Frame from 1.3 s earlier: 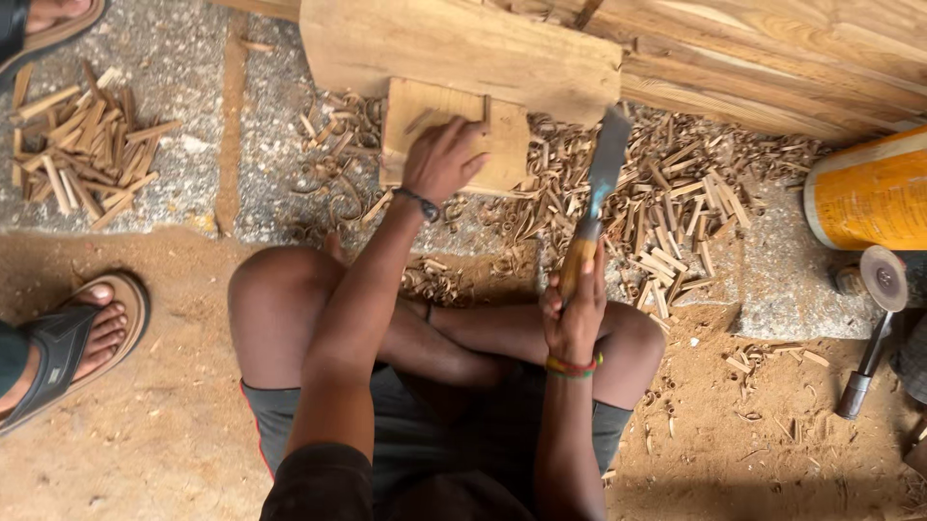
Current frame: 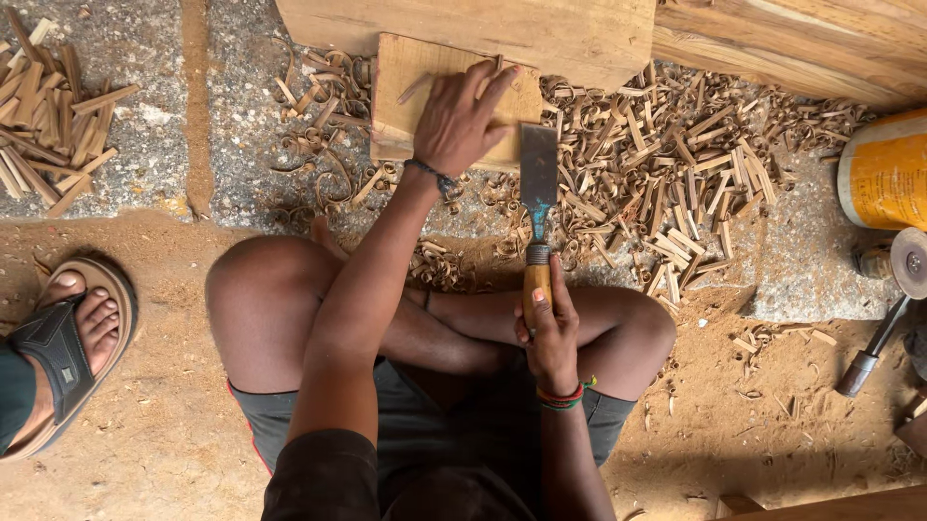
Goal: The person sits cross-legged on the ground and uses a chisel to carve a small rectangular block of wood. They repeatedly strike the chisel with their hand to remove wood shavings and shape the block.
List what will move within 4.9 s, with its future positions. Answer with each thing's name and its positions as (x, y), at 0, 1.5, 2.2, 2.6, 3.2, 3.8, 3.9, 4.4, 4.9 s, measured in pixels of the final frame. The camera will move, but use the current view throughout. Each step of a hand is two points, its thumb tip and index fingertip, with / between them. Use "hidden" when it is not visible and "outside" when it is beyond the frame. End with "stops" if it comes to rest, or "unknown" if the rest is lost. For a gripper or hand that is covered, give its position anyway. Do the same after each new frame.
wide chisel with wooden handle: (537, 220) (513, 230) (507, 206) (514, 191) (655, 248) (571, 281) (561, 284) (502, 247) (508, 273)
small wooden peg: (498, 65) (490, 80) (490, 80) (502, 88) (520, 100) (362, 49) (274, 49) hidden hidden
left hand: (508, 123)/(507, 61) (569, 210)/(554, 207) (566, 188)/(536, 189) (574, 168)/(535, 169) (529, 141)/(502, 97) (353, 63)/(331, 64) (258, 59)/(234, 60) (85, 201)/outside (183, 350)/(171, 343)
right hand: (539, 290)/(551, 254) (524, 278)/(531, 246) (507, 257)/(519, 226) (511, 235)/(525, 204) (612, 296)/(643, 270) (547, 342)/(555, 315) (535, 345)/(541, 321) (496, 308)/(492, 312) (495, 319)/(472, 304)

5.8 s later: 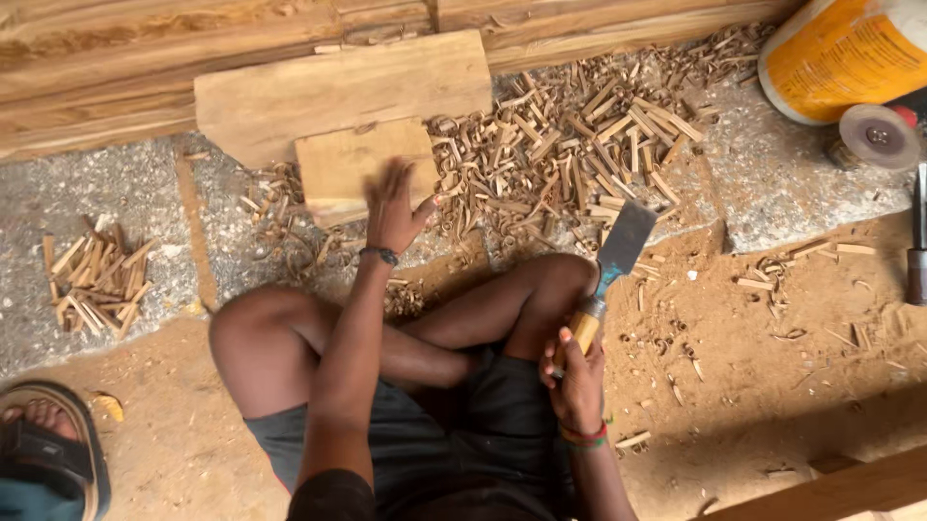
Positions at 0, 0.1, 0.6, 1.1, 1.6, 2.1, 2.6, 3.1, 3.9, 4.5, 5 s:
wide chisel with wooden handle: (604, 284) (598, 276) (579, 275) (591, 270) (580, 259) (597, 269) (582, 265) (583, 270) (575, 260) (427, 194) (419, 200)
small wooden peg: hidden hidden hidden hidden hidden hidden hidden hidden (366, 113) (337, 130) (337, 116)
pale wooden stick: hidden hidden hidden hidden (540, 108) (448, 174) (490, 127) hidden hidden hidden hidden
left hand: (435, 200)/(403, 164) (423, 176)/(396, 137) (464, 177)/(459, 148) (509, 126)/(516, 116) (525, 116)/(532, 101) (450, 174)/(450, 140) (489, 142)/(495, 104) (560, 102)/(568, 105) (382, 138)/(393, 135) (361, 133)/(378, 121) (389, 149)/(362, 109)
right hand: (563, 331)/(564, 330) (558, 329)/(562, 323) (531, 325)/(541, 323) (537, 315)/(550, 311) (534, 308)/(550, 302) (553, 318)/(560, 319) (540, 318)/(546, 310) (539, 311)/(548, 312) (530, 311)/(539, 310) (418, 247)/(429, 246) (424, 247)/(430, 251)

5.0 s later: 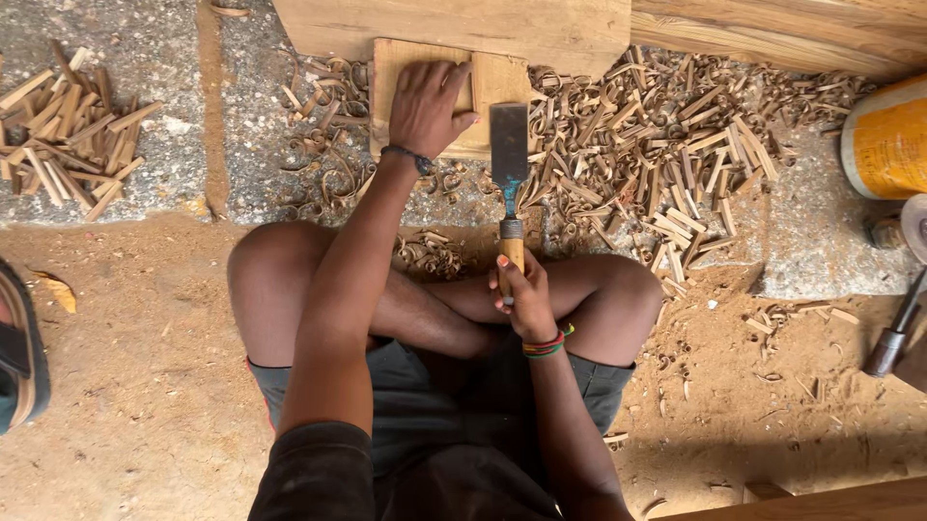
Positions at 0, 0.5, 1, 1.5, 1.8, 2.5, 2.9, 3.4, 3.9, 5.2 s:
small wooden peg: (474, 87) (472, 75) (470, 78) (482, 93) (464, 61) (480, 71) stops
left hand: (477, 120)/(465, 64) (476, 111)/(468, 54) (449, 78)/(476, 58) (472, 96)/(462, 81) (461, 83)/(445, 77) (464, 108)/(448, 88) (475, 106)/(457, 81) (548, 166)/(544, 106) (565, 214)/(541, 209) (559, 190)/(533, 189)
right hand: (503, 257)/(502, 260) (511, 252)/(501, 242) (496, 260)/(495, 253) (496, 264)/(494, 262) (504, 262)/(499, 263) (500, 262)/(500, 259) (498, 259)/(500, 257) (525, 261)/(536, 231) (537, 263)/(531, 237) (518, 243)/(522, 220)

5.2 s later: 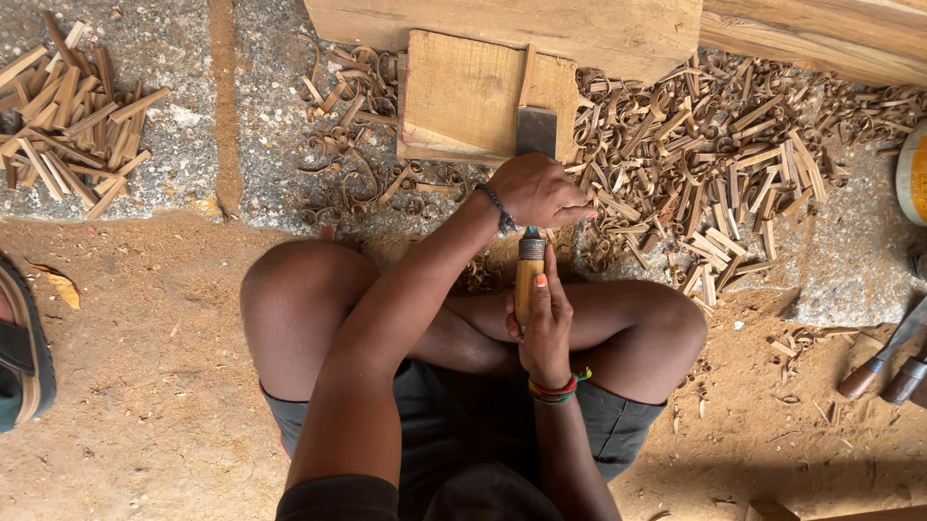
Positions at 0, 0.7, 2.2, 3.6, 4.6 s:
wide chisel with wooden handle: (532, 226) (535, 192) (551, 224) (535, 193) (553, 155)
left hand: (592, 216)/(563, 208) (597, 189)/(557, 183) (607, 224)/(572, 216) (593, 190)/(559, 183) (595, 171)/(576, 158)
right hand: (542, 276)/(548, 245) (539, 238)/(545, 208) (569, 275)/(567, 244) (542, 239)/(549, 209) (567, 216)/(570, 182)

